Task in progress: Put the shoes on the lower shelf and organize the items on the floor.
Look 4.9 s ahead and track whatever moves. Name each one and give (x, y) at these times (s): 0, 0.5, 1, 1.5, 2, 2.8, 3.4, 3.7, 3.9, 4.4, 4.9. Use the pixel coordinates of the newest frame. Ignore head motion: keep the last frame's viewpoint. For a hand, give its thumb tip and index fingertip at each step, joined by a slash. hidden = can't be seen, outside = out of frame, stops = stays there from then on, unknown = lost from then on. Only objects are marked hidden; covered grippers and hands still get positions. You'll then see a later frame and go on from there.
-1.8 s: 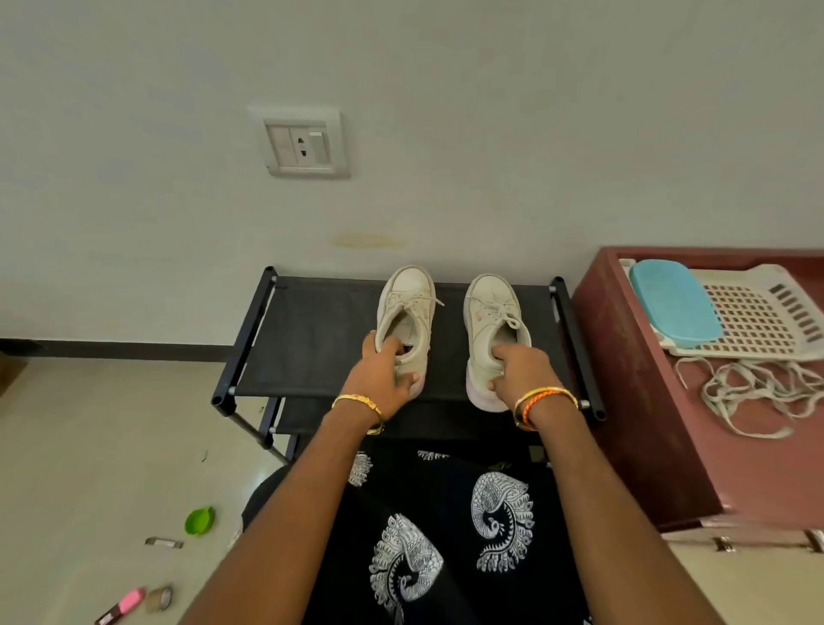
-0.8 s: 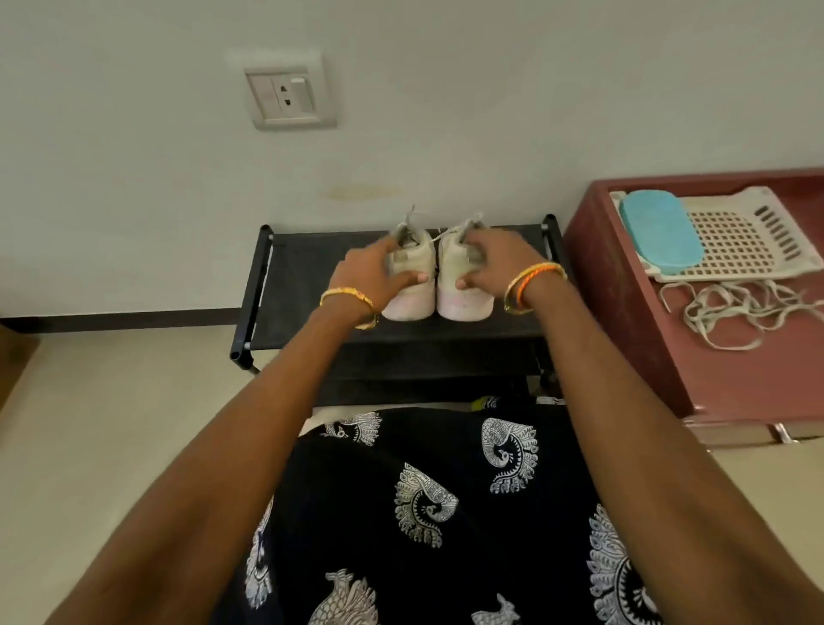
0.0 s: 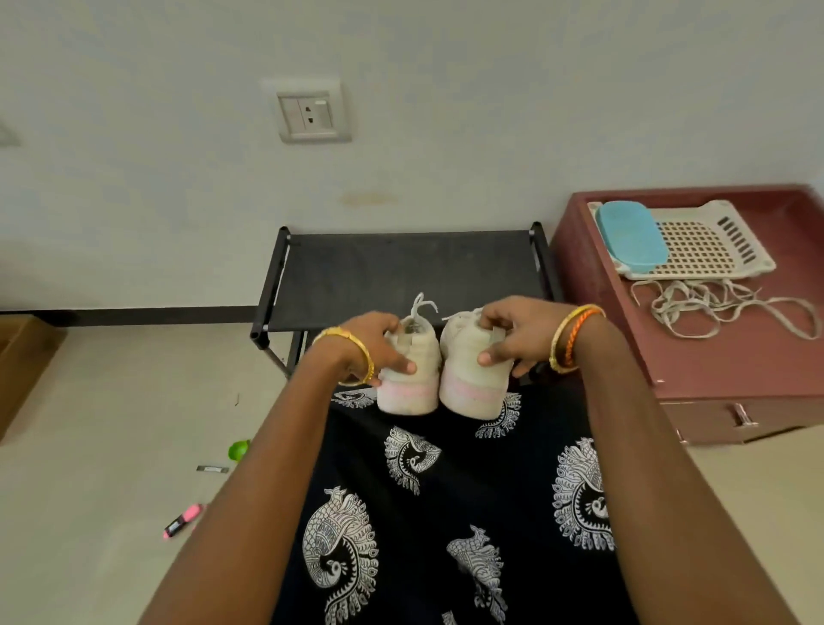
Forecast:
white sneaker: (472, 366) (456, 381) (447, 360) (446, 358) (444, 355) (447, 362) stops
left hand: (414, 373)/(402, 351) (418, 398)/(405, 380) (409, 387)/(409, 373) (412, 371)/(411, 360) (415, 367)/(401, 342) (384, 360)/(385, 360) (209, 414)/(187, 421) (157, 474)/(141, 489) (149, 483)/(153, 491) (196, 482)/(204, 482) (213, 465)/(208, 481)
right hand: (479, 363)/(477, 340) (463, 389)/(462, 372) (464, 387)/(449, 374) (456, 367)/(451, 358) (443, 364)/(447, 353) (410, 355)/(409, 355) (244, 357)/(238, 344) (188, 401)/(172, 398) (197, 406)/(178, 403) (238, 454)/(226, 440) (238, 461)/(228, 448)

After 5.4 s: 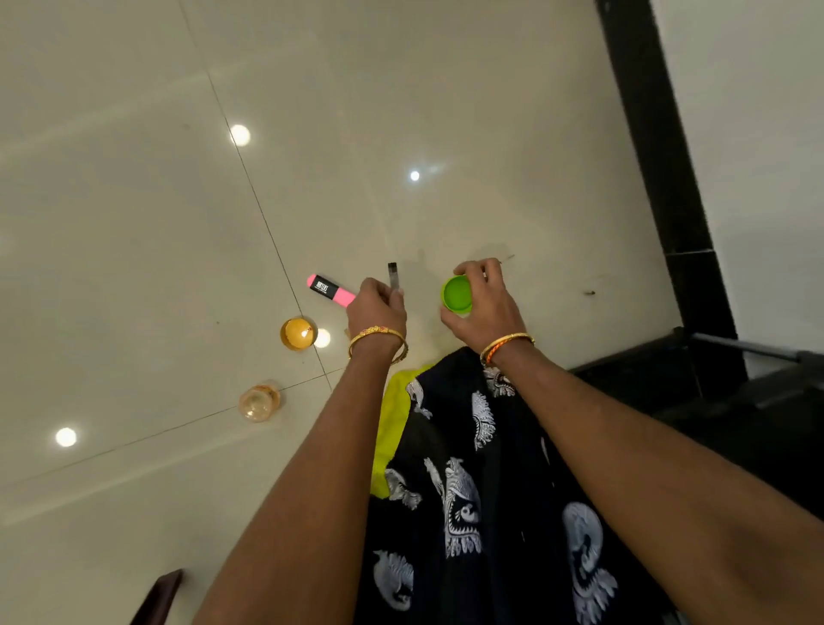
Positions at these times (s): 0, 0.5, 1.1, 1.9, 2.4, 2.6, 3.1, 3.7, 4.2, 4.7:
green plastic cap: (458, 294) outside outside outside outside outside outside outside stops
slim black and grey case: (393, 278) (704, 475) outside outside outside outside outside outside hidden hidden
left hand: (398, 291)/(395, 297) (638, 505)/(695, 504) outside outside outside outside outside outside outside outside
right hand: (444, 307)/(458, 274) outside outside outside outside outside outside outside outside outside

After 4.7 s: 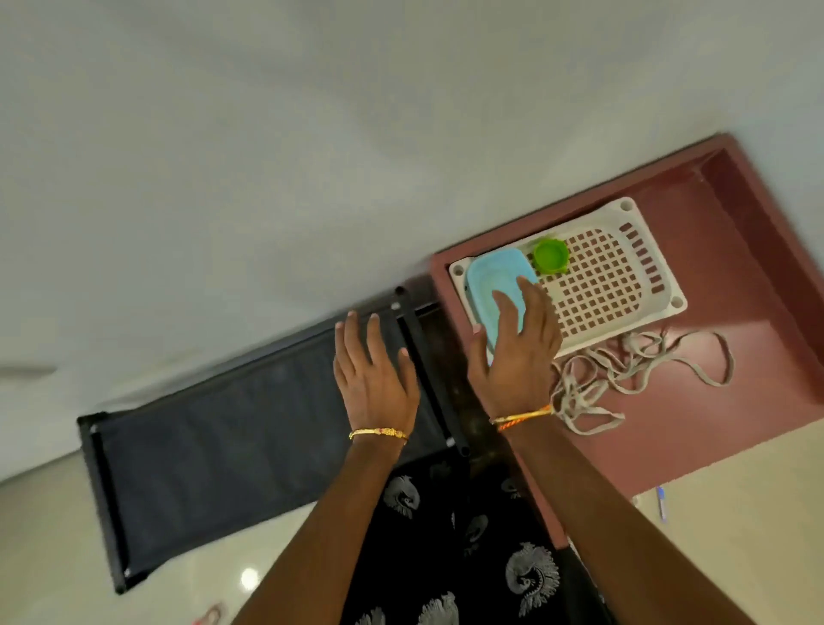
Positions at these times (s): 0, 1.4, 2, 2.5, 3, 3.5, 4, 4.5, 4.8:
pink and black highlighter: outside outside outside outside outside (2, 613) (287, 424) (580, 320) (641, 275)
small brownish tape roll: (210, 611) (210, 611) (210, 611) outside outside outside (252, 470) (498, 368) (585, 287)
left hand: (401, 351)/(375, 322) outside outside outside outside outside (210, 483)/(219, 476) (494, 347)/(489, 354) (580, 273)/(570, 280)
right hand: (482, 326)/(498, 293) outside outside outside outside outside (294, 429)/(281, 457) (591, 332)/(596, 333) (644, 285)/(645, 290)

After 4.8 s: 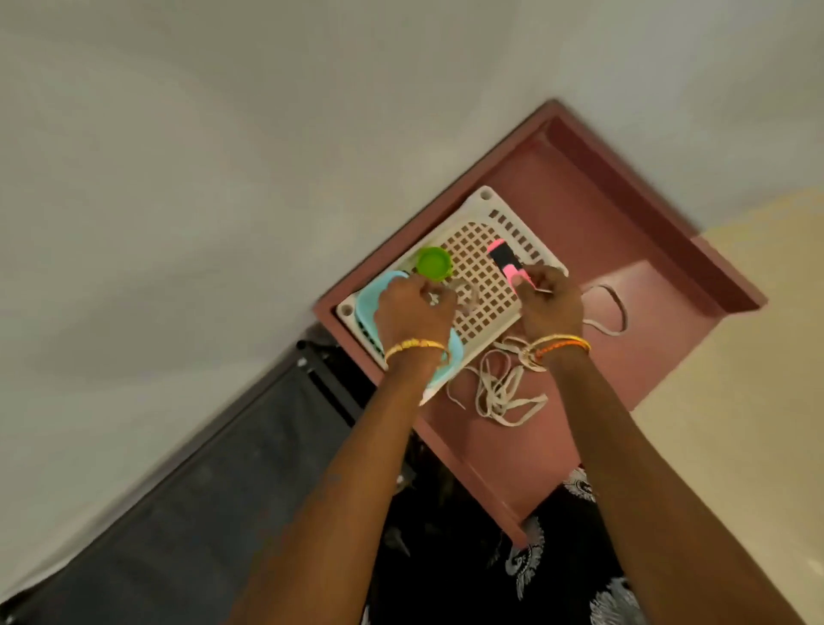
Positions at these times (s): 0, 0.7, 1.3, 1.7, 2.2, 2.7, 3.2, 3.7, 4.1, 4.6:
pink and black highlighter: (510, 263) (485, 249) (475, 241) (469, 236) (469, 236) hidden hidden hidden hidden hidden
small brownish tape roll: (461, 295) (453, 246) (454, 248) (448, 243) (448, 243) hidden hidden hidden hidden hidden
left hand: (446, 289)/(441, 297) (448, 230)/(430, 230) (448, 232)/(443, 231) (416, 291)/(412, 283) (250, 543)/(228, 518) outside outside outside outside outside
right hand: (511, 275)/(516, 277) (499, 258)/(501, 252) (501, 254)/(504, 251) (478, 262)/(474, 264) (283, 467)/(290, 440) outside outside outside outside outside

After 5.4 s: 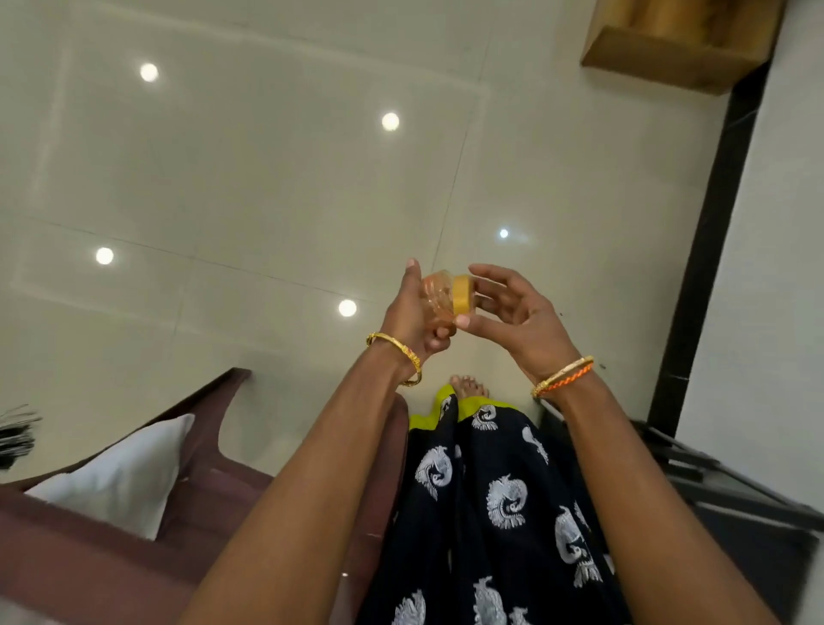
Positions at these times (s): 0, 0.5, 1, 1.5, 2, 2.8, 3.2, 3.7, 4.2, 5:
small clear jar: (436, 299) (482, 386) (558, 446) (640, 550) (659, 588) hidden hidden hidden outside hidden
round yellow lid: (462, 298) (500, 390) (578, 457) (660, 571) (696, 623) outside outside outside outside outside
left hand: (413, 259)/(453, 294) (483, 348)/(489, 379) (568, 406)/(570, 442) (666, 504)/(656, 549) (691, 552)/(683, 613) (721, 601)/outside (708, 618)/outside outside outside outside
right hand: (455, 329)/(469, 278) (500, 405)/(503, 377) (625, 449)/(579, 434) (699, 545)/(638, 573) outside/(729, 601) outside outside outside outside outside

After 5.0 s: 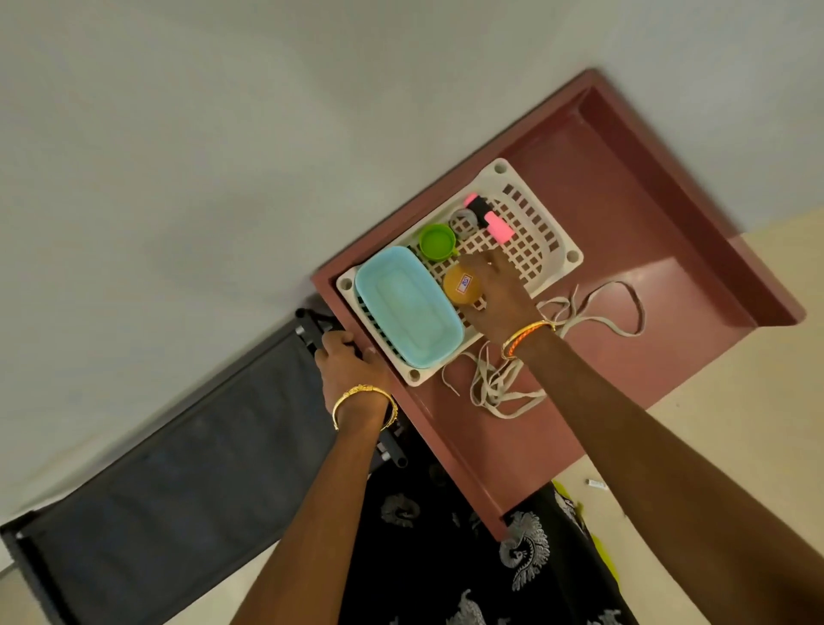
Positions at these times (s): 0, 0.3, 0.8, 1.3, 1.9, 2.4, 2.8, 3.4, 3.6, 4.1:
white tape roll: hidden hidden (602, 445) (602, 445) (602, 445) (602, 445) (610, 442) (746, 446) (716, 414) (518, 321)
small white tube: hidden hidden (601, 487) (601, 487) (601, 487) (601, 487) (610, 491) (796, 491) (787, 464) (609, 331)
left hand: (363, 349)/(348, 337) (364, 349)/(348, 335) (418, 352)/(416, 333) (657, 448)/(648, 448) (658, 487)/(656, 483) (586, 450)/(611, 444) (601, 443)/(615, 436) (733, 459)/(749, 432) (702, 427)/(729, 399) (518, 334)/(516, 297)
right hand: (465, 310)/(461, 259) (463, 305)/(466, 251) (540, 330)/(540, 336) (746, 504)/(736, 488) (669, 544)/(667, 542) (594, 481)/(586, 493) (604, 488)/(599, 494) (793, 500)/(793, 497) (779, 471)/(791, 474) (593, 349)/(618, 357)

